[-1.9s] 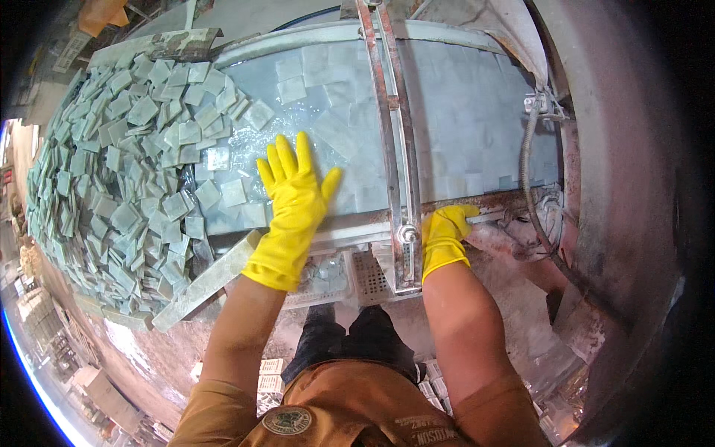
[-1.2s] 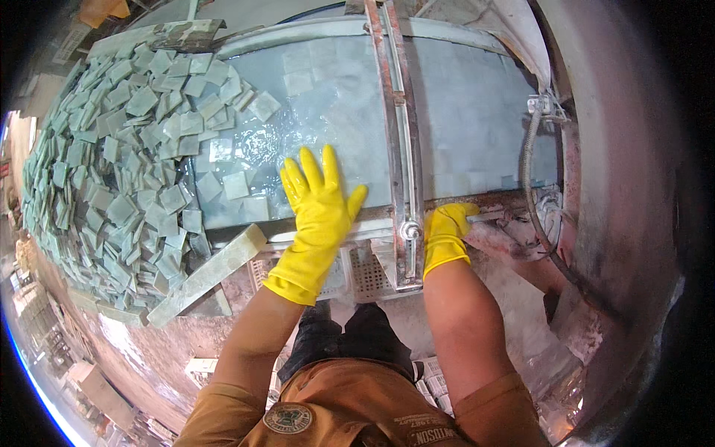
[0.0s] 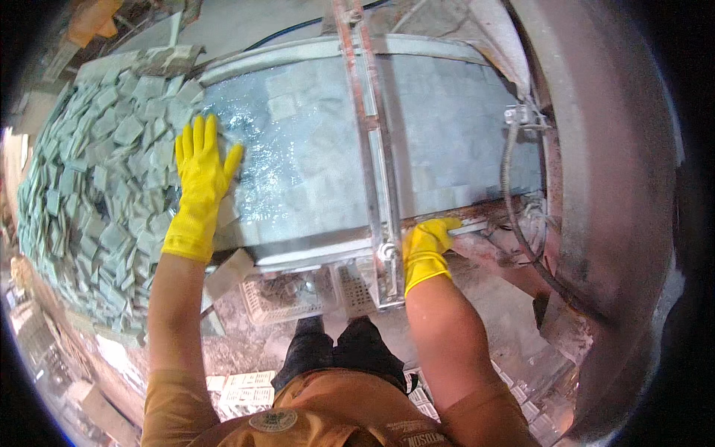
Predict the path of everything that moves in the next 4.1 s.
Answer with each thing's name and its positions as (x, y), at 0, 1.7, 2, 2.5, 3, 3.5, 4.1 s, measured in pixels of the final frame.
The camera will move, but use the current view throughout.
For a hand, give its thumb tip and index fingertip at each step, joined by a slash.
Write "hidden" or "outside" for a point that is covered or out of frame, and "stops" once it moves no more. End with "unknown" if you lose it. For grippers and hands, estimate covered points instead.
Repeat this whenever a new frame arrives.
left hand: (240, 152)/(220, 120) (231, 200)/(204, 161) (245, 185)/(222, 148) (223, 158)/(198, 129) (255, 209)/(234, 162) (215, 193)/(202, 158) (290, 204)/(257, 161)
right hand: (448, 220)/(436, 227) (409, 239)/(431, 235) (409, 236)/(432, 228) (452, 214)/(440, 222) (457, 218)/(444, 228) stops

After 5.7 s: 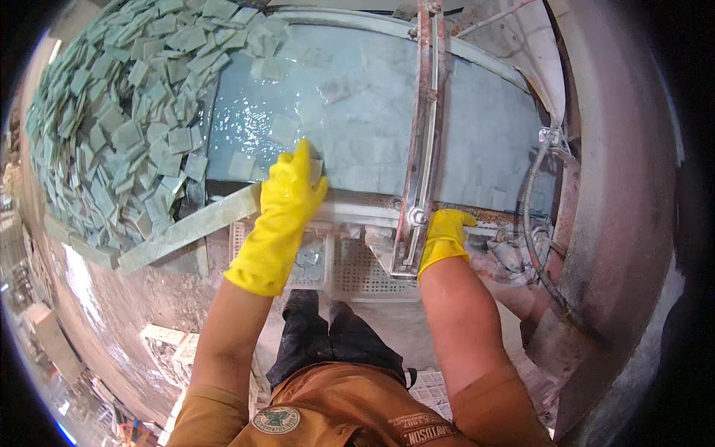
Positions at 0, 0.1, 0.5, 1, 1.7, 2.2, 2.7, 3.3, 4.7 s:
left hand: (334, 178)/(319, 142) (315, 184)/(302, 148) (290, 181)/(271, 133) (342, 180)/(314, 137) (306, 33)/(289, 25) (281, 83)/(284, 48) (282, 70)/(274, 46) (280, 78)/(273, 48) (323, 91)/(316, 56)
right hand: (449, 229)/(457, 228) (460, 202)/(451, 211) (472, 219)/(456, 223) (477, 229)/(458, 230) (468, 231)/(454, 237) (466, 235)/(450, 236) (456, 239)/(456, 241) (471, 232)/(460, 241) (468, 230)/(455, 240)

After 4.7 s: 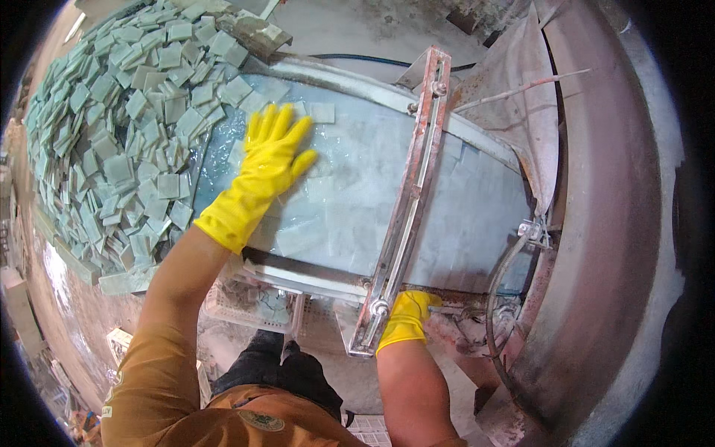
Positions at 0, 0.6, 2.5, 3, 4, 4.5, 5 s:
left hand: (305, 156)/(304, 120) (349, 141)/(355, 104) (265, 112)/(250, 77) (279, 95)/(275, 71) (299, 87)/(286, 60) (303, 119)/(308, 94) (348, 115)/(320, 82)

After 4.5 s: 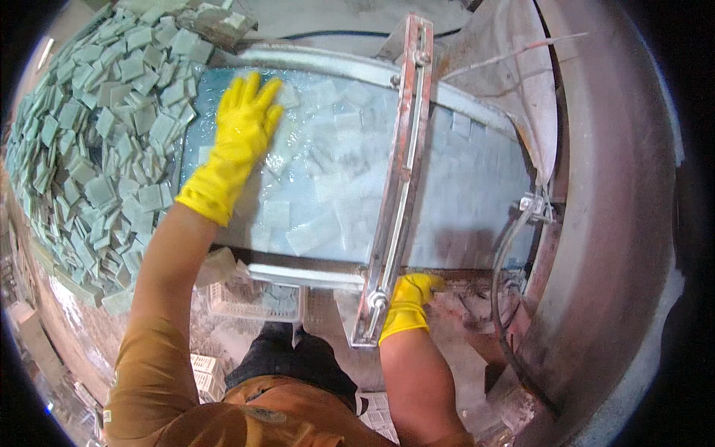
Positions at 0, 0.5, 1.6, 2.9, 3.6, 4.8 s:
pale green square tile: hidden hidden (243, 198) hidden (239, 215) (278, 186)
left hand: (274, 108)/(275, 81) (321, 96)/(287, 67) (325, 183)/(324, 147) (279, 190)/(287, 165) (313, 227)/(304, 186) (323, 262)/(328, 223)
right hand: (435, 276)/(417, 280) (423, 274)/(416, 283) (433, 273)/(422, 277) (440, 275)/(425, 277) (437, 275)/(421, 277) (459, 282)/(456, 283)

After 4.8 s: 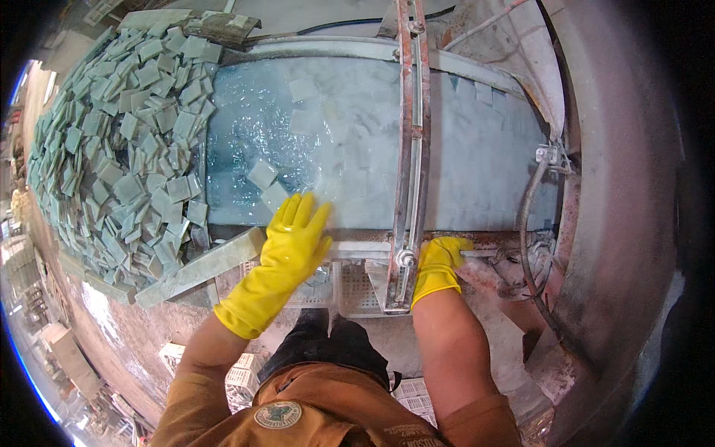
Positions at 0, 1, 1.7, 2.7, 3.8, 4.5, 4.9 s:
pale green square tile: (263, 174) (234, 188) hidden hidden hidden hidden hidden
left hand: (317, 237)/(314, 198) (303, 207)/(284, 182) (246, 196)/(245, 169) (290, 153)/(299, 125) (304, 221)/(276, 191) (310, 215)/(296, 190) (281, 121)/(262, 89)
right hand: (448, 241)/(447, 244) (422, 237)/(412, 244) (420, 238)/(413, 246) (415, 237)/(405, 245) (411, 249)/(403, 237) (422, 219)/(400, 222) (421, 227)/(407, 231)

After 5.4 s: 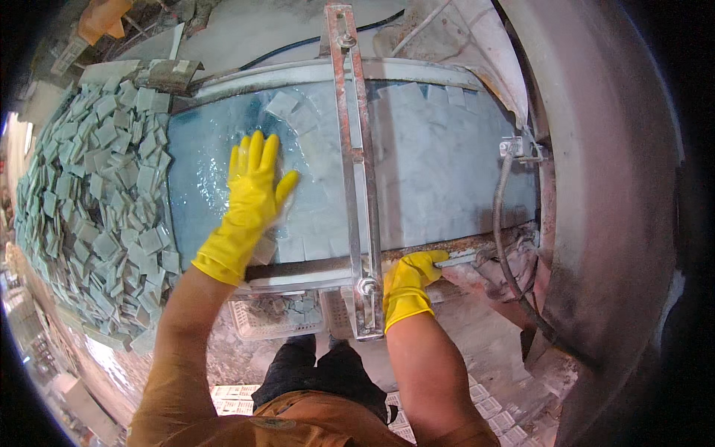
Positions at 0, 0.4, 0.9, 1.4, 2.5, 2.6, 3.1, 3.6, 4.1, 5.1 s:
left hand: (293, 171)/(275, 133) (347, 180)/(327, 140) (171, 151)/(154, 128) (204, 175)/(187, 145) (190, 173)/(172, 147) (200, 173)/(181, 149) (236, 209)/(237, 178) (241, 254)/(242, 230) (235, 178)/(216, 146) (290, 243)/(279, 189)

